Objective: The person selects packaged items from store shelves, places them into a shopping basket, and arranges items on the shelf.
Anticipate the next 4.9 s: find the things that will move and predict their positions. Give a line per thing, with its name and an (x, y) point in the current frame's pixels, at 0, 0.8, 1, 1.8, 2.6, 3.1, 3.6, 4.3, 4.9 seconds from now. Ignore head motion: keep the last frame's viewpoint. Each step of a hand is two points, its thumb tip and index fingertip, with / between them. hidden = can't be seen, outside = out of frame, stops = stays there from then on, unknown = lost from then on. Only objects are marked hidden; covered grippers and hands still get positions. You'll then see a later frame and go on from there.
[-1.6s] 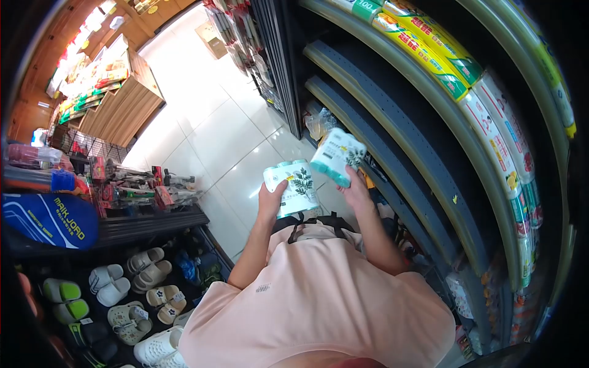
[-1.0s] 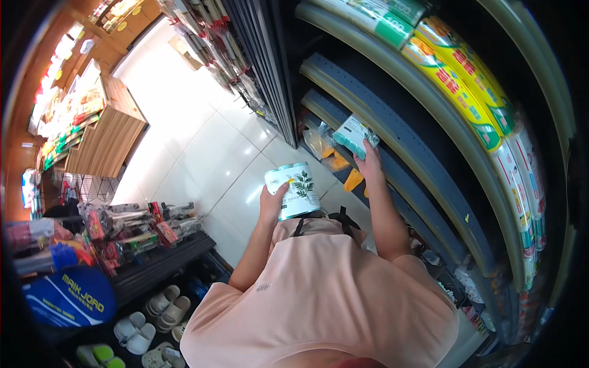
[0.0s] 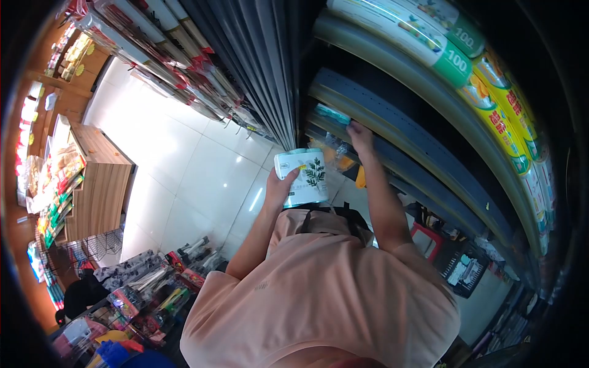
green and white pack of bag rolls: (332, 114) (336, 119) (338, 117) (345, 122) stops
green and white pack of bag rolls: (302, 177) (385, 150) (381, 143) (379, 142) (385, 144) stops
left hand: (296, 169)/(294, 166) (348, 134)/(332, 115) (352, 114)/(338, 95) (366, 128)/(353, 107) (337, 214)/(330, 204) (367, 249)/(361, 236) (341, 273)/(339, 259) (374, 296)/(377, 285) (431, 331)/(436, 323)
right hand: (346, 127)/(352, 120) (399, 153)/(397, 149) (392, 143)/(398, 139) (386, 140)/(397, 138) (395, 226)/(396, 220) (389, 242)/(389, 229) (367, 278)/(371, 265) (385, 317)/(392, 306) (432, 339)/(436, 333)

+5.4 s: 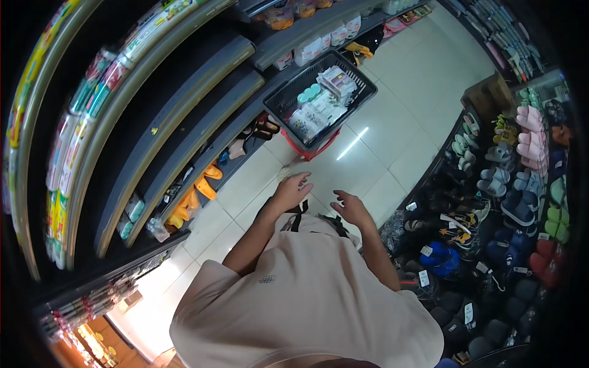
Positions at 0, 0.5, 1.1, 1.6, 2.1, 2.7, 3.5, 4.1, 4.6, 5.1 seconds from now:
purple and white pack of bag rolls: (301, 126) (301, 126) (301, 126) (301, 126) (300, 120) (299, 121) (296, 123) (211, 123) (205, 124) (199, 123)
purple and white pack of bag rolls: (311, 118) (311, 118) (311, 118) (311, 118) (308, 112) (308, 111) (312, 111) (299, 115) (284, 126) (252, 103)
left hand: (311, 187)/(309, 174) (279, 125)/(276, 116) (297, 115)/(289, 111) (308, 127)/(296, 126) (309, 134)/(298, 132) (296, 146)/(285, 145) (291, 112)/(297, 113) (195, 119)/(197, 118) (186, 120)/(182, 120) (238, 104)/(243, 107)
right hand: (333, 204)/(336, 193) (312, 131)/(316, 121) (327, 113)/(326, 109) (311, 120)/(316, 106) (304, 122)/(301, 105) (301, 124)/(304, 111) (327, 101)/(315, 98) (306, 107)/(303, 105) (291, 117)/(291, 115) (274, 93)/(274, 94)

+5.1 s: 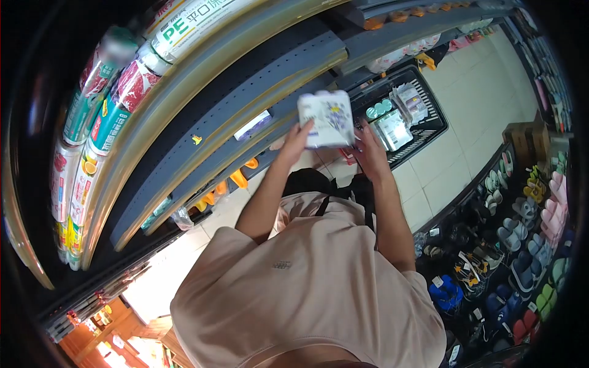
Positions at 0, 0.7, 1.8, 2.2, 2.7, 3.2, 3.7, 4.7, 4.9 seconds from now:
purple and white pack of bag rolls: (326, 120) (295, 96) (288, 98) stops
green and white pack of bag rolls: (393, 131) (393, 131) (390, 129) (388, 132) (381, 145) (363, 172) (351, 175) (277, 267) (265, 272)
green and white pack of bag rolls: (379, 109) (379, 109) (379, 109) (379, 109) (379, 109) (378, 110) (388, 111) (298, 246) (284, 237)
left hand: (312, 121)/(314, 122) (277, 88)/(270, 87) (362, 165)/(358, 162) (376, 166)/(370, 164) (393, 147)/(383, 147) (373, 176)/(365, 175) (361, 183)/(353, 181) (278, 286)/(273, 277) (265, 291)/(262, 283)
right hand: (366, 127)/(360, 121) (397, 159)/(388, 157) (399, 136)/(408, 129) (396, 137)/(402, 129) (400, 141)/(393, 139) (387, 105)/(382, 100) (407, 105)/(404, 105) (301, 239)/(295, 237) (288, 232)/(284, 230)

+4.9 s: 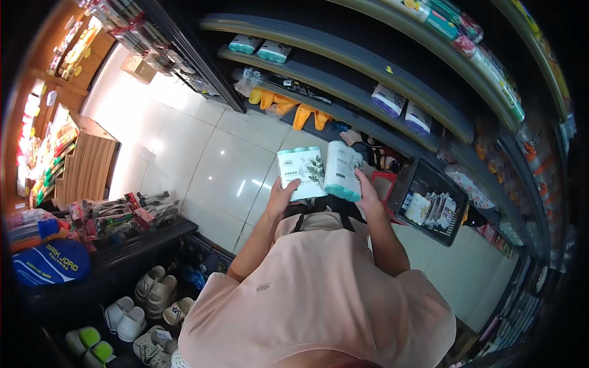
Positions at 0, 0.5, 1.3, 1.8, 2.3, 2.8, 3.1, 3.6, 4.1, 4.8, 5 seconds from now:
green and white pack of bag rolls: (302, 173) (261, 151) (244, 112) (251, 93) (319, 80) (343, 84) (341, 79) (343, 78) stops
green and white pack of bag rolls: (343, 171) (336, 100) (311, 72) (305, 67) (303, 64) (303, 64) (303, 64) (305, 64) stops
left hand: (298, 180)/(295, 175) (259, 155)/(257, 158) (239, 114)/(238, 116) (246, 93)/(246, 94) (306, 82)/(300, 80) (290, 97)/(287, 97) (297, 81)/(288, 72) (319, 69)/(310, 57) (321, 69)/(310, 59) (349, 78)/(342, 70) (355, 81)/(347, 71)
right hand: (356, 170)/(348, 167) (347, 99)/(344, 97) (323, 61)/(332, 65) (321, 61)/(333, 55) (329, 87)/(331, 84) (351, 81)/(357, 82) (336, 79)/(353, 73) (329, 77)/(347, 69) (363, 83)/(384, 83) (383, 91)/(402, 93) (408, 108)/(429, 112)

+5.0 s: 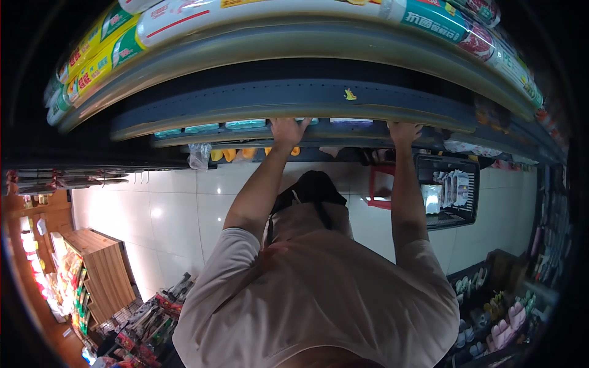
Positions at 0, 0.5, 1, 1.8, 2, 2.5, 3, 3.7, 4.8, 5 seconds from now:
green and white pack of bag rolls: (246, 124) (246, 124) (246, 124) (246, 124) (246, 124) (246, 124) (246, 124) (257, 123) (262, 123) (262, 123)
left hand: (310, 117)/(293, 106) (318, 118)/(302, 104) (319, 119)/(301, 104) (318, 117)/(302, 105) (318, 117)/(303, 106) (322, 119)/(307, 106) (322, 121)/(305, 108) (275, 117)/(250, 109) (221, 124)/(200, 113) (223, 125)/(205, 115)
right hand: (386, 114)/(412, 108) (360, 114)/(373, 103) (340, 120)/(355, 104) (382, 113)/(399, 105) (345, 114)/(360, 103) (340, 117)/(359, 101) (338, 116)/(361, 101) (327, 138)/(344, 125) (297, 154)/(313, 143) (287, 155)/(301, 142)

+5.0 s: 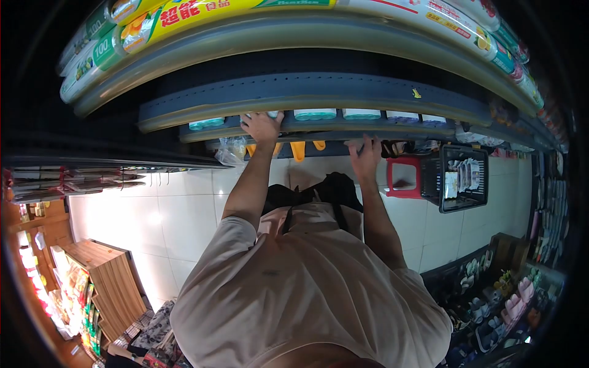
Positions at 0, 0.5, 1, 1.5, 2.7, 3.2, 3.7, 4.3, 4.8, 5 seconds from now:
left hand: (283, 114)/(260, 104) (221, 109)/(201, 103) (251, 111)/(240, 102) (280, 113)/(263, 98) (322, 124)/(311, 103) (327, 121)/(316, 103) (323, 193)/(310, 184) (356, 221)/(339, 211) (375, 275)/(364, 266) (395, 275)/(384, 265)
right hand: (352, 145)/(365, 133) (307, 134)/(310, 106) (304, 134)/(307, 105) (303, 134)/(305, 107) (348, 113)/(367, 98) (372, 114)/(386, 101) (395, 170)/(396, 171) (382, 198)/(384, 197) (407, 254)/(406, 251) (418, 257)/(418, 254)

